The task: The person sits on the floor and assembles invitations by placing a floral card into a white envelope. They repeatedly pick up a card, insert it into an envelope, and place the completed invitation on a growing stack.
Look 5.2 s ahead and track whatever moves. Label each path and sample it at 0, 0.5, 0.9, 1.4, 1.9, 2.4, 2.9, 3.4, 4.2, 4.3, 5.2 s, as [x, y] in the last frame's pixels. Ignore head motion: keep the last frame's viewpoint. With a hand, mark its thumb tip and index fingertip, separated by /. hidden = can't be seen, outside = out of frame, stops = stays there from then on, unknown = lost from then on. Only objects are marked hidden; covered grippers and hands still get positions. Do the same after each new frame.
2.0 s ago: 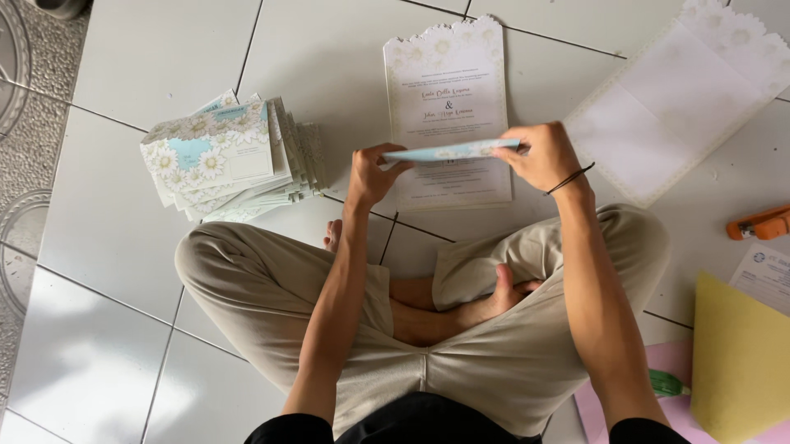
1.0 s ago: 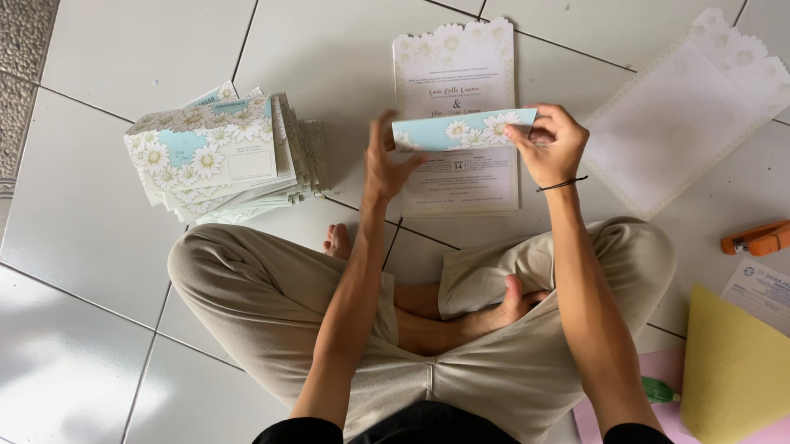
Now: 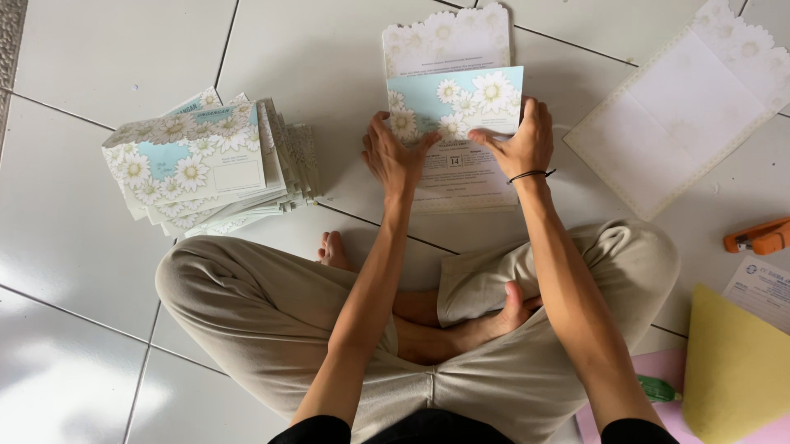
floral invitation card: [452, 86] [458, 82] [457, 84] [469, 80] [468, 80] [468, 79] [470, 82] [462, 80] [448, 100] [447, 101] [460, 109]
left hand: [444, 141]/[389, 123] [437, 147]/[398, 129] [433, 143]/[402, 136] [442, 130]/[400, 111] [464, 142]/[386, 90] [461, 144]/[389, 80] [419, 141]/[376, 84] [412, 140]/[367, 105] [438, 121]/[412, 55] [438, 131]/[424, 52] [465, 111]/[436, 56]
right hand: [467, 139]/[520, 109] [475, 122]/[523, 129] [472, 122]/[521, 120] [469, 130]/[530, 110] [472, 120]/[533, 97] [469, 148]/[531, 98] [511, 148]/[531, 103] [470, 146]/[473, 120] [440, 173]/[433, 168] [443, 176]/[434, 168] [442, 180]/[433, 168]

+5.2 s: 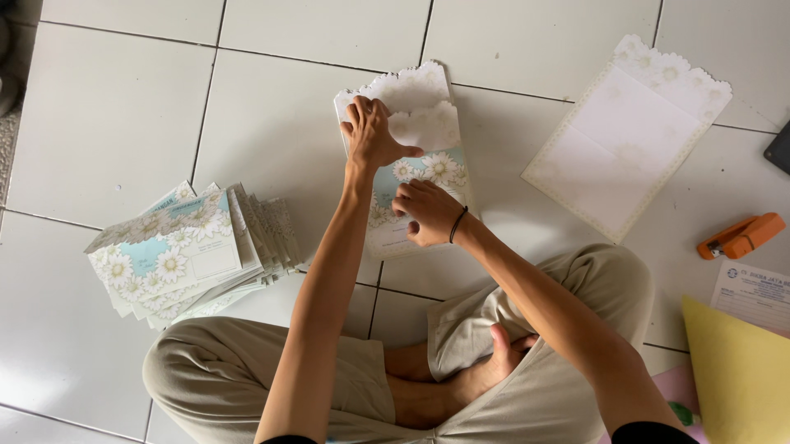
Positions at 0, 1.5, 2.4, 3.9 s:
floral invitation card: [417, 166] [406, 182] [408, 189] [184, 249]
left hand: [424, 166]/[388, 122] [406, 213]/[402, 160] [388, 211]/[359, 162] [372, 200]/[345, 188]
right hand: [415, 231]/[403, 222] [422, 188]/[413, 155] [428, 204]/[459, 154] [276, 190]/[274, 171]

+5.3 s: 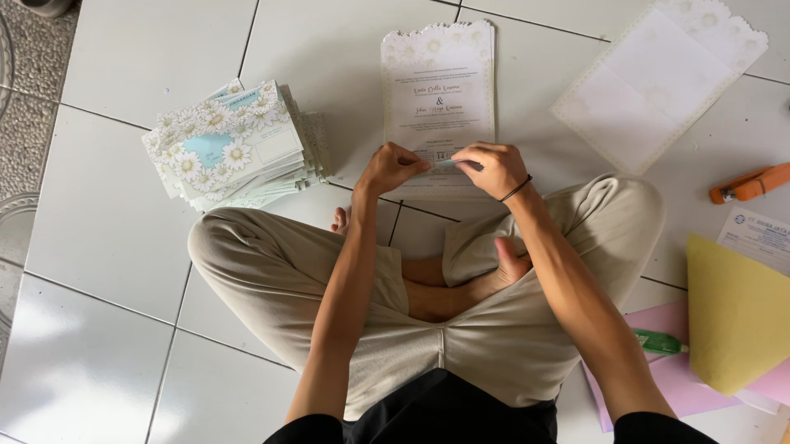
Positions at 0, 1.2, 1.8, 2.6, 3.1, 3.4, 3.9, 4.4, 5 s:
floral invitation card: [439, 105] [442, 99] [445, 98] [445, 95] [443, 97] [442, 91] [438, 126] [440, 133] [440, 146]
left hand: [433, 170]/[430, 172] [417, 142]/[398, 133] [436, 144]/[380, 113] [412, 149]/[367, 104] [400, 148]/[361, 123] [400, 147]/[369, 133] [406, 123]/[373, 98] [419, 128]/[430, 92] [428, 165]/[445, 127]
right hand: [456, 167]/[453, 164] [474, 143]/[485, 141] [475, 141]/[507, 113] [464, 158]/[507, 111] [489, 158]/[506, 108] [463, 162]/[462, 137] [462, 182]/[451, 177] [460, 190]/[447, 181] [442, 160]/[440, 140]

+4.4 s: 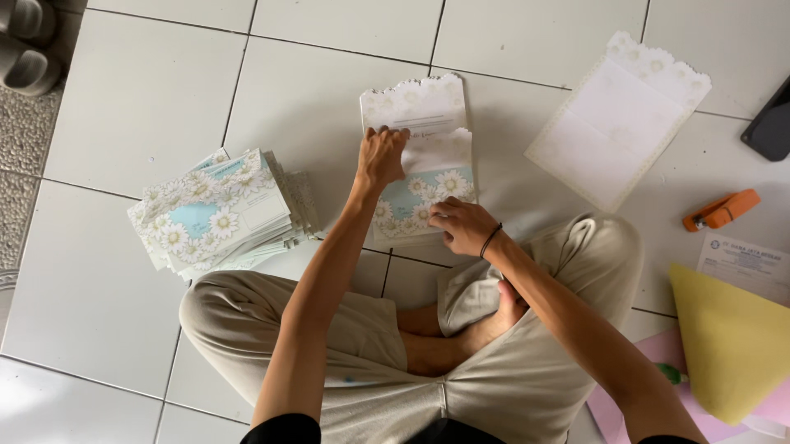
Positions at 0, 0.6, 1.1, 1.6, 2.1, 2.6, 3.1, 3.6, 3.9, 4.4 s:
floral invitation card: [422, 185] [423, 198] [420, 200] [426, 205] [419, 207] [415, 191] [234, 120] [216, 209] stops
floral invitation card: [415, 109] [415, 109] [415, 109] [415, 109] [415, 109] [415, 109] [415, 109] [415, 109] [415, 109] [426, 153]
left hand: [402, 181]/[409, 147] [414, 216]/[427, 179] [401, 229]/[391, 180] [406, 232]/[378, 181] [412, 230]/[373, 179] [390, 218]/[344, 179] [352, 187]/[339, 182] [378, 186]/[353, 171] [426, 226]/[415, 201] [433, 250]/[434, 232]
right hand: [447, 238]/[434, 230] [427, 212]/[423, 194] [429, 207]/[429, 170] [443, 216]/[471, 167] [430, 214]/[436, 169] [431, 197]/[434, 175] [265, 116]/[271, 88] [237, 181]/[231, 140] [422, 235]/[418, 209] [450, 248]/[447, 220]

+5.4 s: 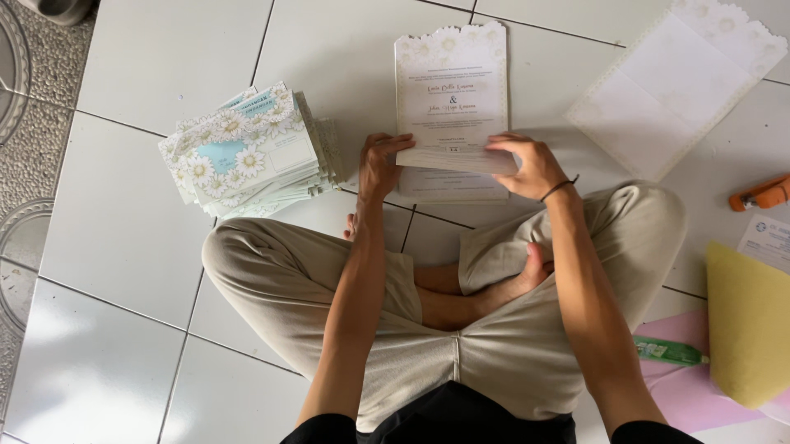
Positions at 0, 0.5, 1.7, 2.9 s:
floral invitation card: [453, 102] [452, 92] [451, 72] [452, 76]
left hand: [414, 157]/[417, 145] [422, 134]/[403, 131] [456, 135]/[395, 110] [404, 135]/[377, 115]
right hand: [501, 180]/[490, 156] [488, 143]/[509, 141] [459, 134]/[510, 98] [512, 140]/[511, 104]

